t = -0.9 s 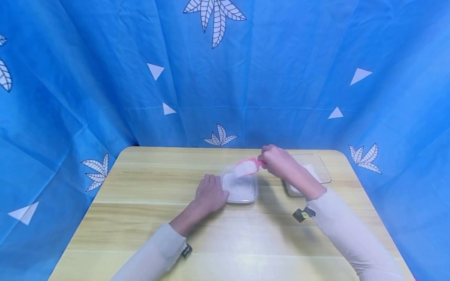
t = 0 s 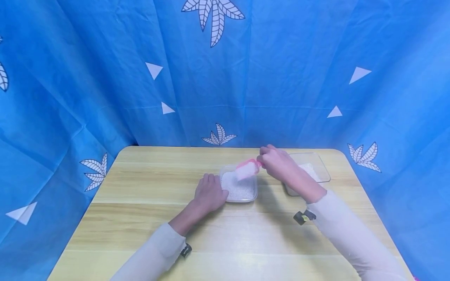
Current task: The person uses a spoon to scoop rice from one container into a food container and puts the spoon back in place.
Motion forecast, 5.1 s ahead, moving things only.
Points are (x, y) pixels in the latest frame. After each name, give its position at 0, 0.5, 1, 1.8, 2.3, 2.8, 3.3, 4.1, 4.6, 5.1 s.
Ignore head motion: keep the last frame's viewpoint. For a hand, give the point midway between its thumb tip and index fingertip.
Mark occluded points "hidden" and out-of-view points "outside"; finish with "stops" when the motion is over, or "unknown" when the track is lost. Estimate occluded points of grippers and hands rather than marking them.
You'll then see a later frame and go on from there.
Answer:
pink plastic scoop: (247, 169) (246, 172) (244, 173) (244, 173) (251, 172) (260, 170) (269, 167) (284, 163) (291, 160) (296, 158)
right hand: (261, 164) (259, 164) (256, 163) (255, 163) (263, 162) (274, 160) (285, 157) (301, 155) (308, 153) (313, 153)

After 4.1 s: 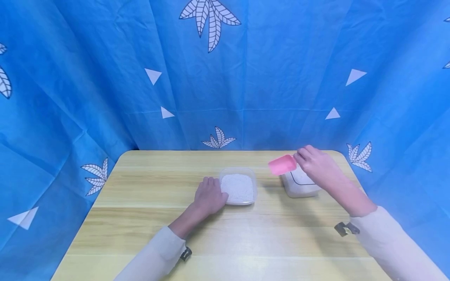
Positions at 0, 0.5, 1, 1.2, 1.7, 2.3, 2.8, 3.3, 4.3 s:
pink plastic scoop: (283, 165) (289, 162) (294, 160) (296, 160) (303, 161) (307, 166) (303, 172) stops
right hand: (299, 157) (306, 155) (311, 155) (313, 155) (320, 157) (323, 162) (316, 164) (314, 166) (314, 169)

